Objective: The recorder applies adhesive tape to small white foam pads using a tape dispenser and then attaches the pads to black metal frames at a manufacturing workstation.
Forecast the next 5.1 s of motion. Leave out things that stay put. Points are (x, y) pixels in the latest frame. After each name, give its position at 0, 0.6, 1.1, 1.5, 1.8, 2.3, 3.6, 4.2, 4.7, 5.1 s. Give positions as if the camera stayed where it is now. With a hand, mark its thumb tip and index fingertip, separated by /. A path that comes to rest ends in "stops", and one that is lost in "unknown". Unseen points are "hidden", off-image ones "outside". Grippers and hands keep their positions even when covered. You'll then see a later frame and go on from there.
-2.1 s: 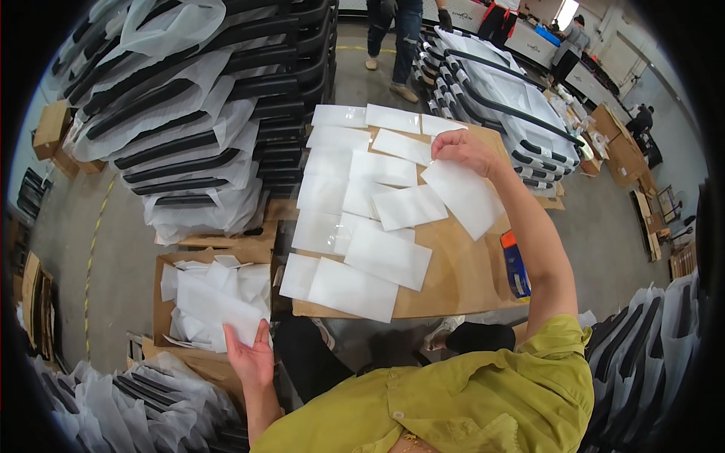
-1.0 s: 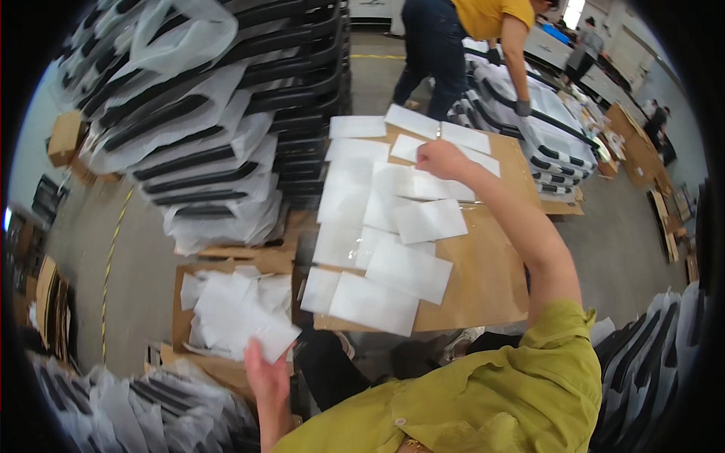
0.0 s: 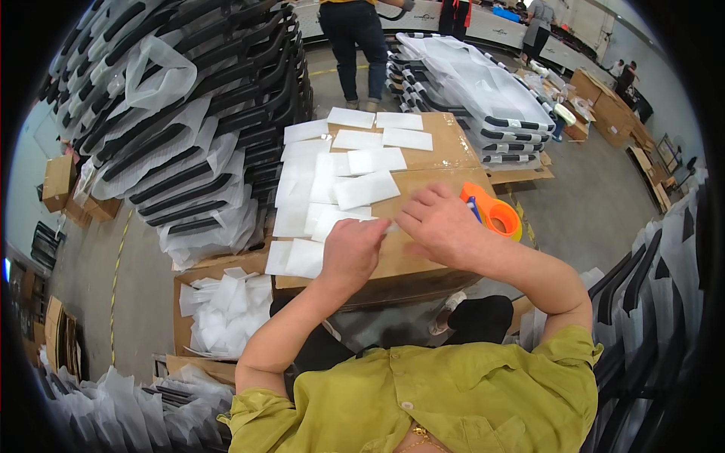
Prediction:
orange and blue tape dispenser: (493, 215) (493, 215) (493, 215) (493, 215) (493, 215) (493, 215) (493, 215) (493, 215) (487, 217) (511, 213)
white foam pad: (387, 225) (409, 177) (418, 157) stops
white foam pad: (308, 259) (308, 259) (308, 259) (308, 259) (308, 259) (308, 259) (321, 260) (330, 261) stops
left hand: (380, 239)/(388, 223) (340, 236)/(339, 228) (322, 256)/(321, 248) (351, 248)/(348, 241) (347, 254)/(345, 247) (309, 196)/(305, 187) (364, 261)/(361, 248) (366, 279)/(360, 252) (266, 319)/(259, 313) (275, 335)/(264, 334)
right hand: (409, 241)/(409, 223) (431, 148)/(428, 147) (421, 173)/(415, 162) (383, 200)/(368, 186) (381, 199)/(372, 185) (392, 197)/(381, 187) (373, 192)/(371, 187) (369, 211)/(374, 200) (470, 202)/(471, 185) (499, 227)/(510, 216)

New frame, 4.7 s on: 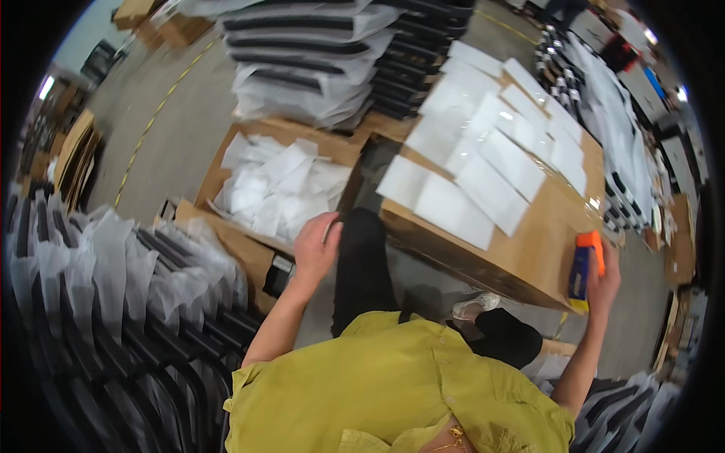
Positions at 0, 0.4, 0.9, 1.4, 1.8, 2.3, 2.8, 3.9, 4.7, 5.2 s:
orange and blue tape dispenser: (586, 270) (587, 268) (594, 270) (589, 268) (590, 269) (595, 272) (593, 272) (591, 266) (600, 289) (598, 273)
bunch of white foam pads: hidden hidden (292, 172) (289, 180) (308, 186) (322, 174) (323, 186) (257, 193) (436, 136) (343, 145)
left hand: (339, 228)/(334, 217) (317, 234)/(305, 226) (286, 171)/(278, 188) (287, 186)/(280, 192) (302, 190)/(296, 194) (327, 166)/(325, 176) (323, 185)/(319, 189) (264, 196)/(253, 191) (437, 168)/(430, 128) (340, 171)/(336, 143)
right hand: (595, 254)/(604, 241) (587, 285)/(597, 282) (587, 291)/(593, 293) (582, 284)/(592, 290) (582, 284)/(593, 290) (586, 287)/(597, 293) (584, 287)/(595, 292) (571, 268)/(582, 275) (589, 292)/(591, 298) (579, 279)/(589, 286)

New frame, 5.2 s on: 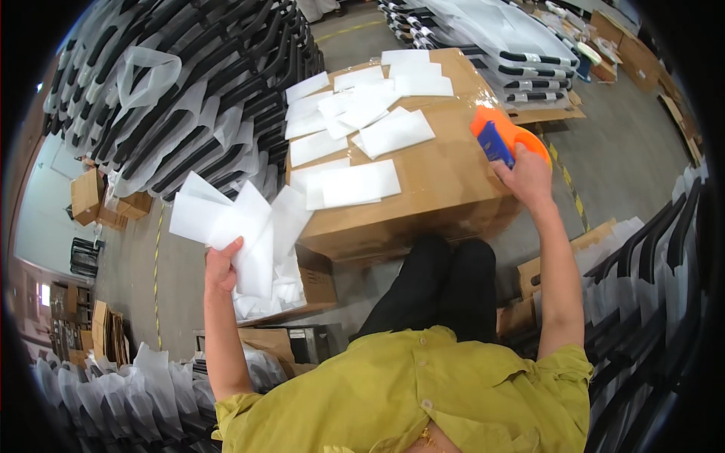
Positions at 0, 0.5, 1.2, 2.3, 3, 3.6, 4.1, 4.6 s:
orange and blue tape dispenser: (506, 140) (494, 149) (494, 149) (494, 149) (496, 150) (547, 132) (562, 220) (546, 239)
white foam pad: (360, 183) (348, 193) (361, 179) hidden (359, 183) stops
bunch of white foam pads: (236, 224) (240, 242) (230, 258) (359, 250) (445, 305) hidden hidden hidden
white foam pad: hidden hidden hidden hidden hidden (469, 209) (481, 161) (481, 161)
left hand: (240, 241)/(235, 226) (244, 253)/(240, 239) (228, 269)/(224, 256) (358, 287)/(363, 260) (441, 311)/(458, 282) (423, 192)/(423, 183) (493, 132)/(487, 123) (520, 163)/(516, 168)
right hand: (497, 163)/(517, 160) (357, 214)/(348, 178) (371, 189)/(366, 179) (433, 222)/(412, 210) (507, 173)/(526, 156) (542, 147)/(553, 153) (572, 249)/(568, 228) (553, 275)/(553, 250)

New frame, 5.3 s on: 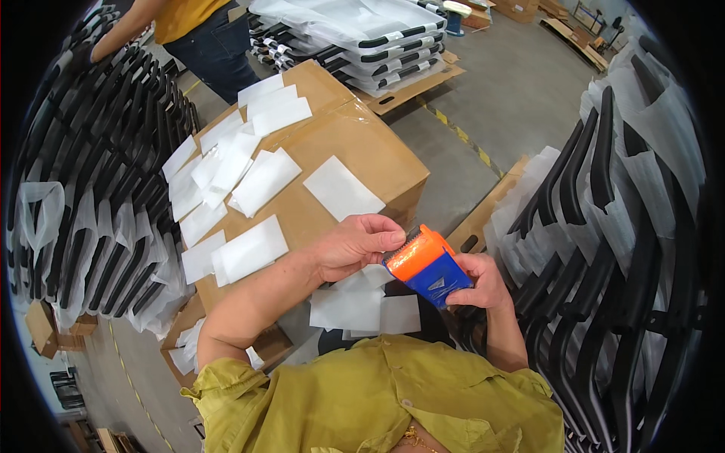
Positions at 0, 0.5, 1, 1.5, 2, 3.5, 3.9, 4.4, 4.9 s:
orange and blue tape dispenser: (428, 267) (413, 272) (398, 273) (417, 281) (405, 262) (423, 320) (412, 316) (415, 295) (394, 273)
white foam pad: (343, 190) (343, 190) (343, 190) (343, 190) (349, 193) (456, 309) (446, 326) (319, 176) (515, 372)
left hand: (403, 232)/(403, 237) (384, 235)/(384, 235) (373, 225)/(372, 227) (342, 184)/(339, 184) (339, 183)/(333, 174) (404, 273)/(409, 262) (395, 289)/(401, 276) (339, 209)/(349, 212) (448, 320)/(453, 314)
right hand: (447, 302)/(442, 272) (434, 305)/(429, 278) (418, 302)/(414, 283) (439, 305)/(434, 294) (422, 278)/(419, 272) (432, 308)/(428, 287) (455, 304)/(435, 293) (445, 315)/(436, 305) (428, 305)/(424, 303)

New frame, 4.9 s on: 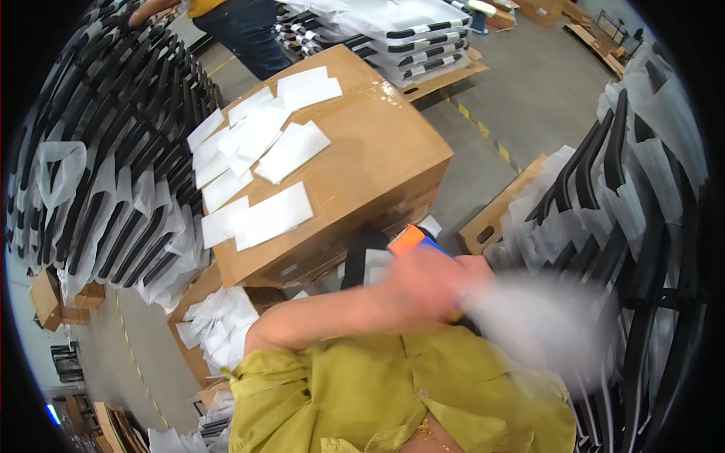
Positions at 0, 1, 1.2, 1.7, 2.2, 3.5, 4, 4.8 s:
orange and blue tape dispenser: (417, 243) (460, 260) (467, 264) (483, 270) (469, 263) (406, 241) (414, 261) (436, 268)
white foam pad: (542, 323) (345, 111) (337, 111) stops
white foam pad: (400, 292) (400, 292) (400, 292) (407, 227) (366, 169) (371, 172) (372, 189) (490, 387)
left hand: (474, 274)/(478, 269) (352, 135)/(319, 125) (394, 195)/(390, 183) (384, 230)/(387, 203) (379, 182)/(366, 164) (359, 152)/(351, 148) (372, 207)/(383, 221) (454, 325)/(466, 322)
right hand: (447, 279)/(442, 278) (477, 266)/(469, 267) (482, 269)/(473, 268) (501, 276)/(491, 273) (489, 285)/(477, 272) (416, 245)/(413, 252) (428, 268)/(426, 273) (455, 255)/(440, 257)

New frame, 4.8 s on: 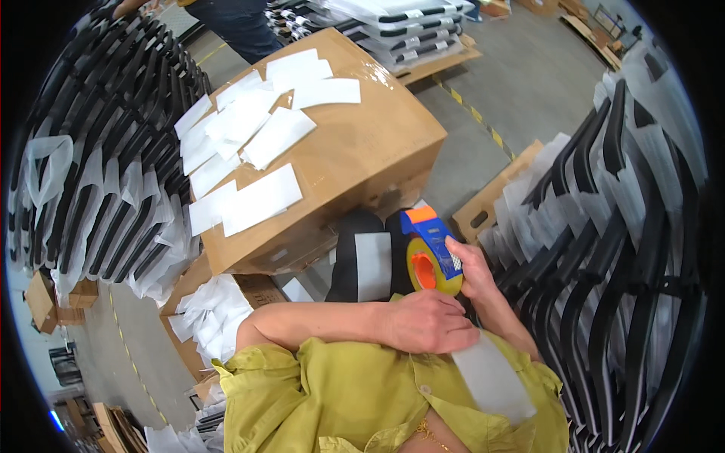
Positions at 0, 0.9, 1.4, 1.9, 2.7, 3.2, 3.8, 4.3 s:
orange and blue tape dispenser: (431, 251) (452, 255) (460, 251) (474, 243) (451, 250) (442, 245) (449, 233) (433, 210)
white foam pad: (493, 376) (328, 137) stops
white foam pad: (374, 266) (374, 266) (379, 247) (391, 158) (385, 144) stops
left hand: (451, 310)/(464, 308) (375, 205)/(378, 199) (367, 226)/(365, 215) (371, 132)/(368, 116) (427, 197)/(422, 212) (413, 194)/(411, 203) (392, 131)/(384, 130) (371, 118)/(363, 105)
right hand: (450, 238)/(435, 241) (470, 249)/(455, 252) (483, 256)/(468, 254) (504, 263)/(483, 245) (474, 276)/(463, 261) (468, 269)/(458, 260) (470, 252)/(459, 251) (446, 213)/(438, 220)

